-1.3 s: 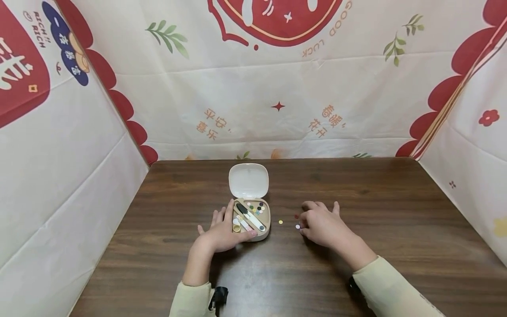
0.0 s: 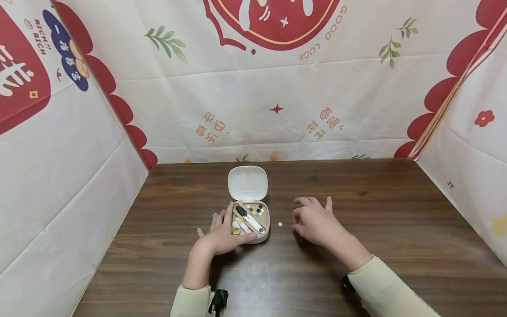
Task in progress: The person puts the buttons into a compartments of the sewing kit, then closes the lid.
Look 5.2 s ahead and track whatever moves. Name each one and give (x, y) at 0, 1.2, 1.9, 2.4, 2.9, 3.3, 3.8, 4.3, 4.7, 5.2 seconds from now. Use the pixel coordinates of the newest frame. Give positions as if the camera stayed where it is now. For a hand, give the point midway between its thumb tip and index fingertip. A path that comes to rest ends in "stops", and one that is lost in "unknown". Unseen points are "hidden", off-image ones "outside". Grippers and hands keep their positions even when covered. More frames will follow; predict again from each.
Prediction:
right hand: (306, 227) (271, 217) (273, 219) (273, 219) (276, 214) (298, 212) (308, 223) (309, 224) (312, 226) (312, 222)

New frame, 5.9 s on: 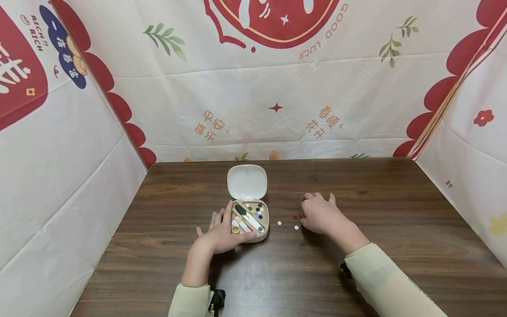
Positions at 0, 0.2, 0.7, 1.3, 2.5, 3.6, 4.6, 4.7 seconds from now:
right hand: (313, 221) (312, 220) (308, 211) (291, 207) (274, 215) (301, 221) (307, 228) (307, 228)

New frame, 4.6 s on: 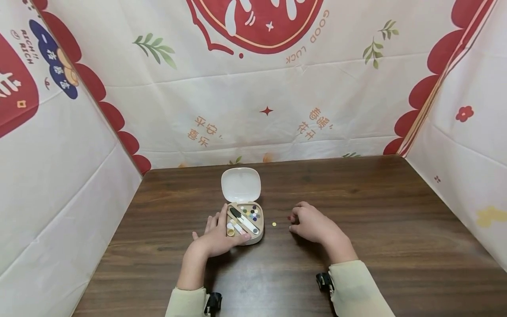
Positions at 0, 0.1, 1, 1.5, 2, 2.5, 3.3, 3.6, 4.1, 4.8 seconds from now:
right hand: (300, 228) (300, 228) (304, 229) (307, 230) (307, 229) (293, 221) (265, 220) (267, 222) (280, 211) (283, 219)

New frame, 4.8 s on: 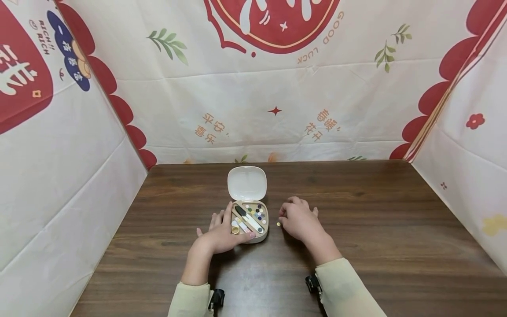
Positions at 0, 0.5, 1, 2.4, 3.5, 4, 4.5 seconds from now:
yellow button: (278, 224) (278, 223) (278, 222) hidden hidden (265, 219) (265, 219)
right hand: (288, 219) (287, 222) (288, 223) (277, 211) (275, 217) (283, 206) (303, 208)

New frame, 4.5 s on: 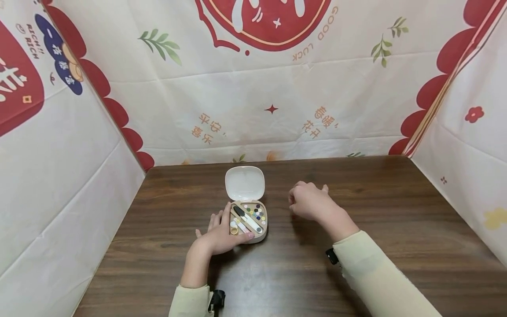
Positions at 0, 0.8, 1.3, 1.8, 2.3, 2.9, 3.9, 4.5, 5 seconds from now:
right hand: (302, 207) (302, 215) (302, 217) (304, 214) (304, 215) (306, 213) (286, 200) (266, 207) (258, 206)

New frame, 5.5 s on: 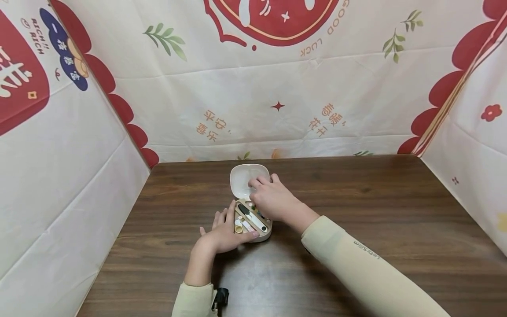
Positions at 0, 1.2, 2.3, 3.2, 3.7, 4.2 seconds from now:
white sewing kit case with hinged lid: (252, 210) (252, 210) (271, 211) (269, 219) stops
left hand: (254, 215) (256, 217) (253, 172) (270, 210) (272, 215) (269, 211)
right hand: (264, 203) (276, 181) (290, 178) (287, 213) (287, 225) (290, 226)

